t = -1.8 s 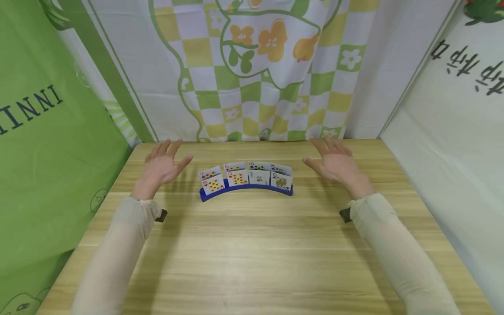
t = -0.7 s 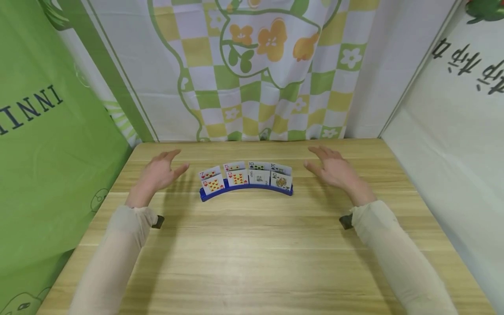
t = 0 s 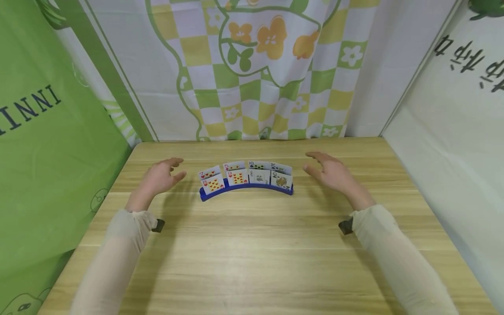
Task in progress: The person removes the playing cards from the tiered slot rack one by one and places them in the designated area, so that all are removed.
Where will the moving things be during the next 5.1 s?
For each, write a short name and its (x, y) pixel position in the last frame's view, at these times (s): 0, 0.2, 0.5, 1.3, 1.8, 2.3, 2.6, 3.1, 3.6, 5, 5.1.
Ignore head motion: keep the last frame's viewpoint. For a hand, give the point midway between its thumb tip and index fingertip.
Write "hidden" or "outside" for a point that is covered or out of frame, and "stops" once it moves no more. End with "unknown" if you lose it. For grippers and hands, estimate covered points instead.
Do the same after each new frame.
queen of clubs playing card: (281, 181) (281, 181) (281, 181) (281, 181) (281, 181) (281, 181) (281, 181) (281, 181) (281, 181) (300, 182) (302, 182)
left hand: (189, 166) (190, 169) (190, 173) (192, 181) (195, 186) (198, 191) (203, 193) stops
right hand: (308, 158) (308, 160) (307, 163) (306, 170) (304, 175) (301, 178) (300, 178) (297, 179) (294, 179) (312, 172) (315, 172)

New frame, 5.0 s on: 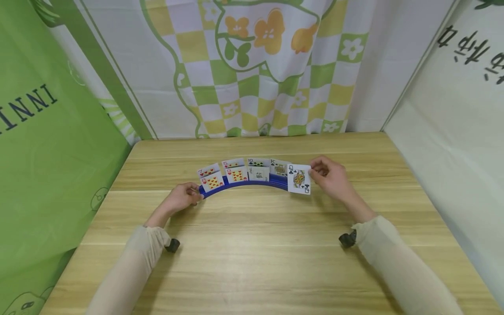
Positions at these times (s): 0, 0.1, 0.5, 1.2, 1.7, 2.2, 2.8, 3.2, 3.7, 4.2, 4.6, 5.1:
queen of clubs playing card: (299, 179) (302, 179) (309, 178) (307, 164) (304, 162) (304, 165) (304, 170) stops
right hand: (312, 169) (315, 169) (322, 168) (321, 153) (316, 151) (314, 156) stops

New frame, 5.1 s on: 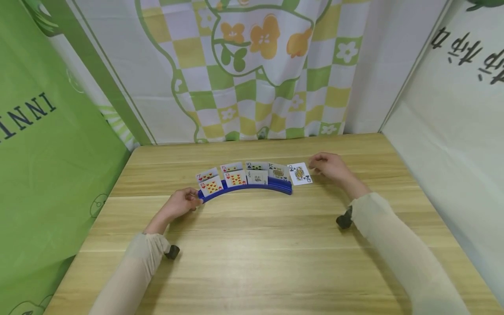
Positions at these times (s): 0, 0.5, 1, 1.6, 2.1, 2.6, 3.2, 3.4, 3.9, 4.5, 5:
king of spades playing card: (278, 172) (278, 172) (278, 172) (278, 172) (278, 172) (281, 169) (286, 168) (289, 166) (295, 165) (302, 164) (309, 165)
right hand: (312, 162) (307, 165) (300, 167) (292, 168) (290, 169) (294, 162) (299, 156) (302, 155) (307, 153) (314, 152) (319, 152)

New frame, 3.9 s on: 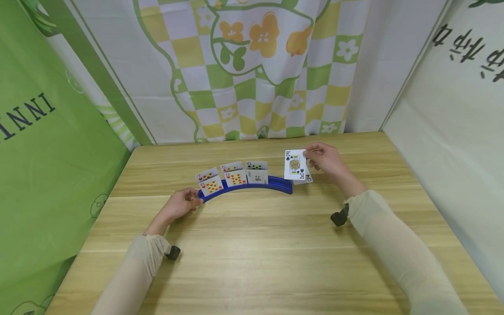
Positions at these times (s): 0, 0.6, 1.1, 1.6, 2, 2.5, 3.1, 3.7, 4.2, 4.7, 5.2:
king of spades playing card: (295, 164) (302, 163) (309, 164) (313, 166) (315, 169) stops
right hand: (308, 152) (314, 151) (320, 151) (323, 154) (325, 158) (327, 161) (328, 160) (325, 159) (320, 158) (314, 160) (307, 162)

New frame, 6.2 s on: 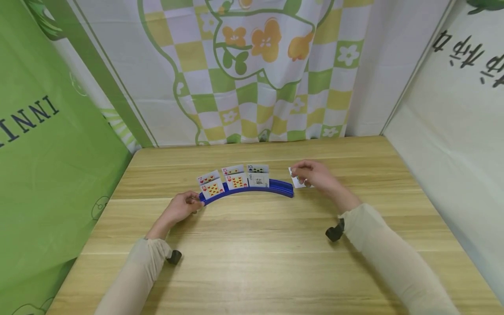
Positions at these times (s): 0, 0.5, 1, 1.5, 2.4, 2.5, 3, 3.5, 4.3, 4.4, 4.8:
black and white joker card: (259, 180) (259, 180) (259, 180) (259, 180) (259, 180) (259, 180) (258, 182) (261, 180) (273, 182) (274, 183) (281, 182)
right hand: (295, 170) (290, 172) (284, 173) (278, 174) (272, 175) (272, 176) (270, 178) (273, 175) (283, 170) (284, 170) (290, 168)

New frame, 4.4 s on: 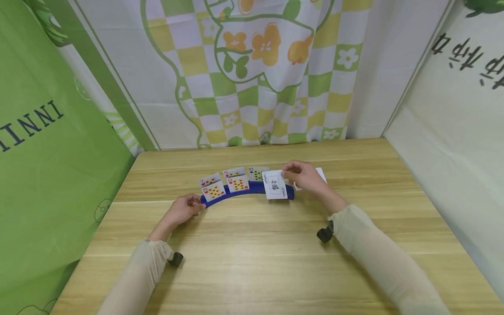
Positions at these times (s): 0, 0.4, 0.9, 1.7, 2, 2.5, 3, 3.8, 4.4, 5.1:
black and white joker card: (275, 185) (281, 184) (288, 180) (301, 174) (308, 172) (318, 171) (324, 170) (330, 175) (328, 180) (328, 180)
right hand: (285, 172) (290, 170) (297, 166) (310, 160) (316, 158) (327, 157) (334, 158) (338, 162) (340, 167) (336, 162)

